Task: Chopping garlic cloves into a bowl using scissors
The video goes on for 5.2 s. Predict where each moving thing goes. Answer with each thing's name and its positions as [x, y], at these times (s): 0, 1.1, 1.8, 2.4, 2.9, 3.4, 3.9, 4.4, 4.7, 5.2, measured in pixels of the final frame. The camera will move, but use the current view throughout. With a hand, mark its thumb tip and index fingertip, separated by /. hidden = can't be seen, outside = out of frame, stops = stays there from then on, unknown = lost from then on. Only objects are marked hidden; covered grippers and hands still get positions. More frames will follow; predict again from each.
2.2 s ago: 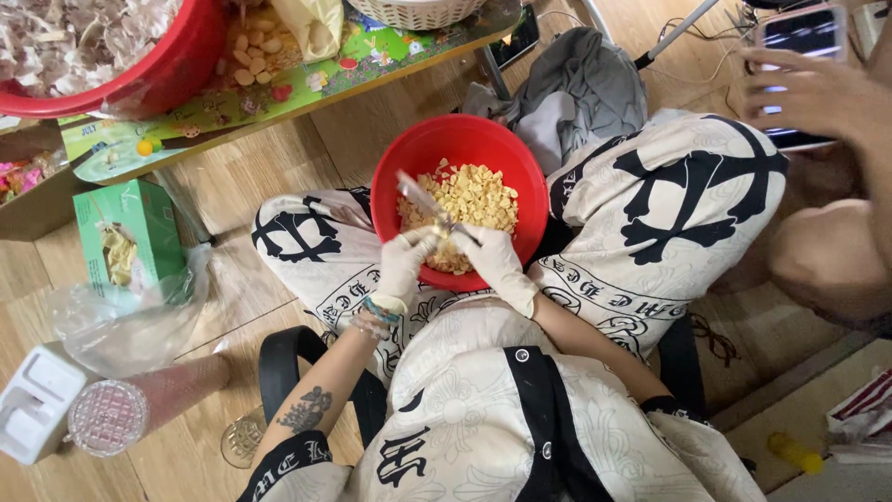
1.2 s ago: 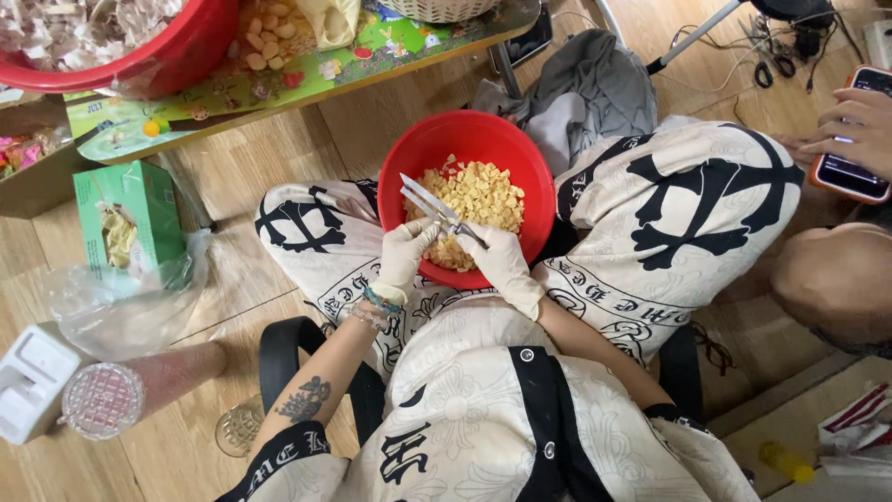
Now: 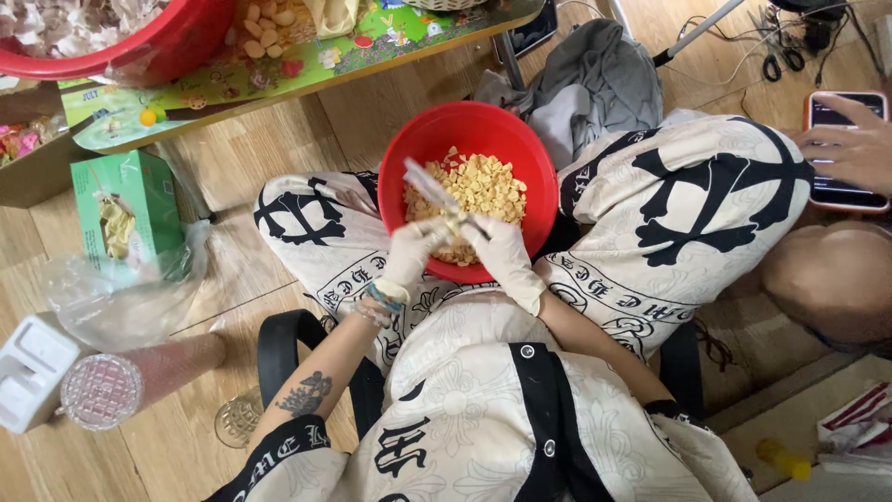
peeled garlic clove: [449, 223] [438, 215] [433, 219] [428, 221] [432, 221] [428, 219] [429, 219] [429, 218] hidden hidden
left hand: [451, 224]/[450, 222] [437, 214]/[436, 211] [437, 216]/[435, 207] [430, 218]/[434, 218] [435, 213]/[442, 216] [433, 212]/[437, 210] [427, 220]/[432, 219] [437, 213]/[436, 221] [437, 210]/[439, 210] [424, 216]/[424, 208]

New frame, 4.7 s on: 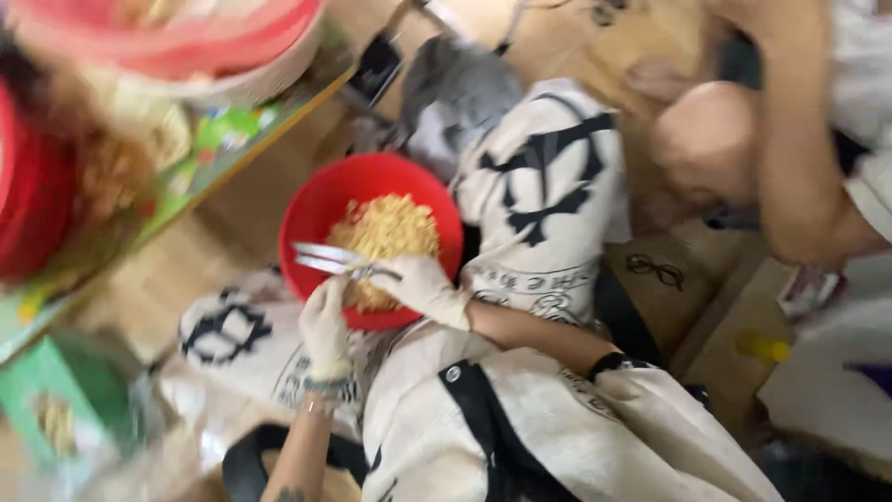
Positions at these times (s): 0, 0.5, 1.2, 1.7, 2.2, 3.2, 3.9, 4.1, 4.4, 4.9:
metal scissors-like cutter: [341, 261] [344, 272] [335, 282] [336, 280] [337, 279] [336, 279] [336, 268] [334, 277] stops

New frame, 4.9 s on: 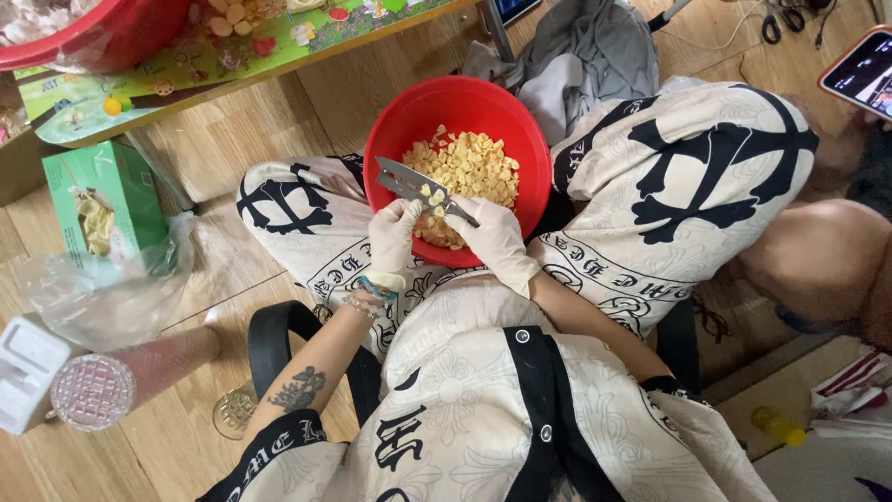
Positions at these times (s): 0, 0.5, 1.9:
left hand: [425, 201]/[426, 209] [413, 189]/[420, 189] [408, 194]/[414, 190]
right hand: [445, 218]/[450, 198] [448, 213]/[452, 194] [454, 222]/[457, 214]

